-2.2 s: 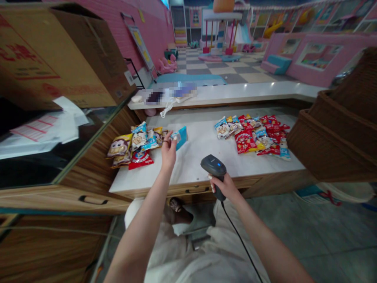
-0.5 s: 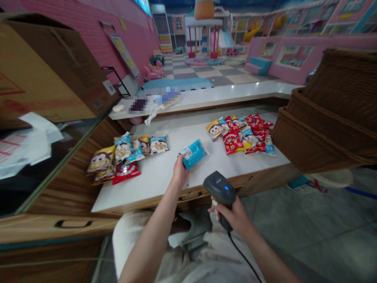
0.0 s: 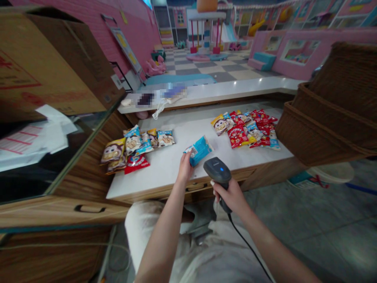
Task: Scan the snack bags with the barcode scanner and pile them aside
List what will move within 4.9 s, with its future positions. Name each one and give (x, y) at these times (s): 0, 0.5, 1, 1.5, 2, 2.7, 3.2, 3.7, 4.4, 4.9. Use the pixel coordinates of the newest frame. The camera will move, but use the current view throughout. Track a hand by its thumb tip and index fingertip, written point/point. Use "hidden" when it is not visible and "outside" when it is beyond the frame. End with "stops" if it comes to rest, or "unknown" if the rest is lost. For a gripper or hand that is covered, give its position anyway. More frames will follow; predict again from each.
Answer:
gray barcode scanner: (218, 173) (214, 173) (223, 173) (229, 174) (247, 177) (232, 177) (216, 175) (213, 174) (220, 175) (221, 176)
blue snack bag: (199, 151) (198, 151) (184, 141) (165, 134) stops
red snack bag: (238, 137) (238, 137) (238, 137) (238, 137) (240, 135) (202, 148) (195, 153) (195, 153) (178, 149) (159, 157)
left hand: (192, 148)/(193, 148) (192, 148)/(195, 147) (181, 140)/(180, 136) (179, 141)/(171, 134) (243, 144)/(237, 130) (195, 146)/(197, 146) (191, 150)/(190, 150) (186, 148)/(192, 150) (178, 152)/(177, 147) (171, 164)/(165, 155)
right hand: (210, 183)/(214, 190) (209, 183)/(215, 191) (216, 185)/(224, 196) (223, 186)/(230, 196) (239, 188)/(245, 198) (225, 189)/(232, 199) (212, 187)/(218, 194) (209, 186)/(216, 193) (215, 188)/(223, 197) (215, 188)/(223, 197)

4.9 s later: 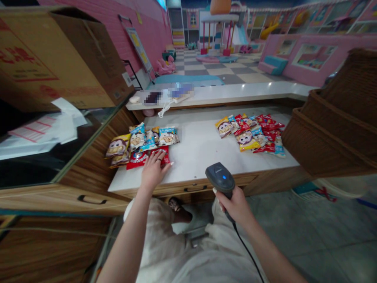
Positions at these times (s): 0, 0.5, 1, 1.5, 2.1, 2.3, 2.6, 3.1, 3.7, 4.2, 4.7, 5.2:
gray barcode scanner: (221, 179) (235, 176) (245, 177) (232, 178) (219, 175) (218, 177) (219, 177) (227, 178) (238, 176) (243, 179) (231, 179) (221, 177)
yellow snack bag: (223, 127) (223, 127) (223, 124) (201, 147) (199, 152) (199, 153) (198, 152) (163, 130) (165, 134) stops
blue snack bag: (233, 123) (233, 123) (233, 123) (233, 123) (233, 123) (233, 123) (233, 123) (233, 123) (233, 123) (228, 125) (202, 148) (202, 151)
left hand: (172, 163)/(167, 154) (218, 146)/(214, 135) (232, 130)/(228, 123) (191, 145)/(195, 142) (187, 149)/(192, 147) (188, 148)/(194, 147) (187, 148)/(191, 148) (176, 134)/(170, 127) (225, 138)/(221, 126) (231, 135)/(233, 127) (199, 155)/(195, 148) (195, 154)/(193, 151)
right hand: (214, 192)/(221, 201) (228, 188)/(234, 197) (238, 187)/(243, 196) (226, 189)/(231, 198) (213, 188)/(220, 195) (213, 189)/(220, 199) (213, 190)/(220, 199) (220, 189)/(227, 200) (231, 187)/(237, 195) (236, 188)/(243, 196) (224, 191)/(231, 201) (216, 189)/(222, 198)

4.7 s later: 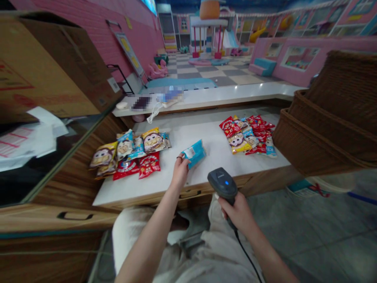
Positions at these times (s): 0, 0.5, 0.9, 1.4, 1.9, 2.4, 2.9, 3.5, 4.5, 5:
gray barcode scanner: (223, 185) (212, 183) (212, 182) (215, 183) (220, 183) (250, 185) (244, 184) (224, 184) stops
blue snack bag: (193, 153) (194, 156) (194, 157) (174, 142) (142, 138) (142, 139) (142, 139) (142, 139) (142, 139) hidden
yellow snack bag: (239, 142) (239, 142) (239, 142) (239, 142) (239, 142) (240, 142) (223, 142) (197, 155) (154, 137) (138, 133)
left hand: (190, 160)/(187, 153) (186, 159)/(184, 156) (186, 160)/(184, 155) (168, 148)/(165, 141) (164, 142)/(158, 131) (240, 155)/(239, 138) (224, 150)/(222, 142) (189, 152)/(192, 152) (157, 142)/(152, 133) (165, 137)/(152, 126)
right hand: (216, 197)/(223, 208) (207, 197)/(214, 205) (206, 196)/(212, 203) (209, 196)/(216, 205) (214, 196)/(221, 205) (241, 196)/(245, 206) (236, 195)/(242, 206) (218, 197)/(224, 208) (213, 195)/(222, 208) (217, 196)/(223, 204)

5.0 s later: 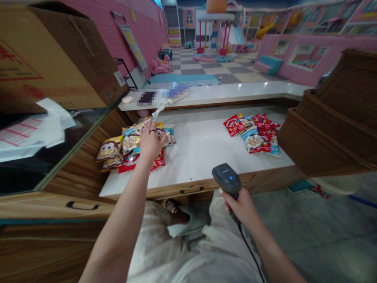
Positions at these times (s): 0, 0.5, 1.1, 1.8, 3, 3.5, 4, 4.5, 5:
gray barcode scanner: (227, 179) (255, 183) (258, 181) (228, 181) (228, 178) (239, 174) (255, 172) (249, 172) (234, 178)
blue snack bag: (252, 139) (252, 139) (247, 140) (209, 151) (178, 148) (171, 155) stops
red snack bag: (233, 125) (233, 125) (233, 125) (233, 125) (233, 125) (233, 125) (232, 123) (224, 131) (207, 149)
left hand: (171, 133)/(158, 121) (248, 152)/(245, 137) (245, 151)/(249, 142) (203, 149)/(202, 149) (181, 154)/(183, 149) (192, 153)/(190, 146) (235, 137)/(233, 123) (222, 139)/(222, 129) (200, 156)/(199, 148)
right hand: (221, 192)/(226, 200) (245, 193)/(250, 203) (249, 191)/(254, 202) (224, 193)/(229, 202) (220, 190)/(227, 200) (230, 184)/(235, 194) (246, 180)/(249, 191) (240, 179)/(244, 190) (226, 188)/(232, 198)

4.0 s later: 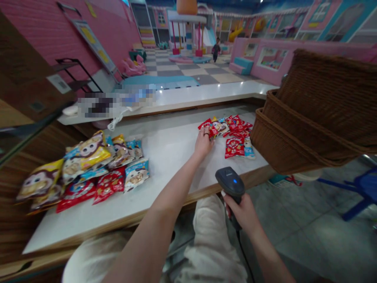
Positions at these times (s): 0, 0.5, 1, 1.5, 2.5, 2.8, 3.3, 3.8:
gray barcode scanner: (230, 183) (224, 184) (208, 194) (198, 192) (208, 192) (213, 191) (250, 168) (241, 153)
red snack bag: (207, 128) (198, 138) (178, 162) (179, 161) (166, 143) (153, 149) (151, 153) (151, 153)
left hand: (211, 142)/(208, 127) (197, 146)/(197, 136) (170, 173)/(170, 162) (167, 166)/(169, 161) (157, 150)/(157, 143) (160, 152)/(159, 144) (223, 132)/(228, 124) (244, 133)/(242, 127)
right hand: (221, 195)/(226, 206) (215, 195)/(221, 206) (199, 209)/(207, 219) (189, 209)/(198, 218) (198, 208)/(205, 218) (204, 204)/(212, 215) (240, 175)/(239, 180) (236, 160)/(235, 151)

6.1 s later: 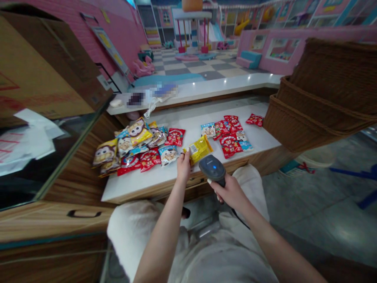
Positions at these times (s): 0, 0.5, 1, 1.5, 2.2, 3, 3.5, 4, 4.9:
gray barcode scanner: (213, 170) (214, 167) (220, 166) (228, 164) (219, 168) (217, 166) (221, 166) (224, 165) (238, 163)
yellow snack bag: (199, 149) (198, 149) (172, 133) stops
blue snack bag: (208, 130) (208, 130) (208, 130) (209, 128) (197, 143) (177, 140) (163, 138) (164, 146) (167, 150)
red snack bag: (230, 145) (230, 145) (230, 145) (230, 145) (230, 145) (230, 145) (230, 145) (230, 145) (216, 143)
left hand: (190, 147)/(188, 157) (190, 147)/(191, 154) (185, 138)/(179, 132) (209, 138)/(212, 126) (191, 142)/(190, 142) unknown
right hand: (209, 182)/(213, 186) (210, 180)/(215, 184) (216, 177)/(222, 183) (224, 176)/(229, 180) (215, 180)/(219, 183) (212, 178)/(216, 182) (214, 178)/(220, 183) (218, 177)/(224, 181) (232, 175)/(236, 179)

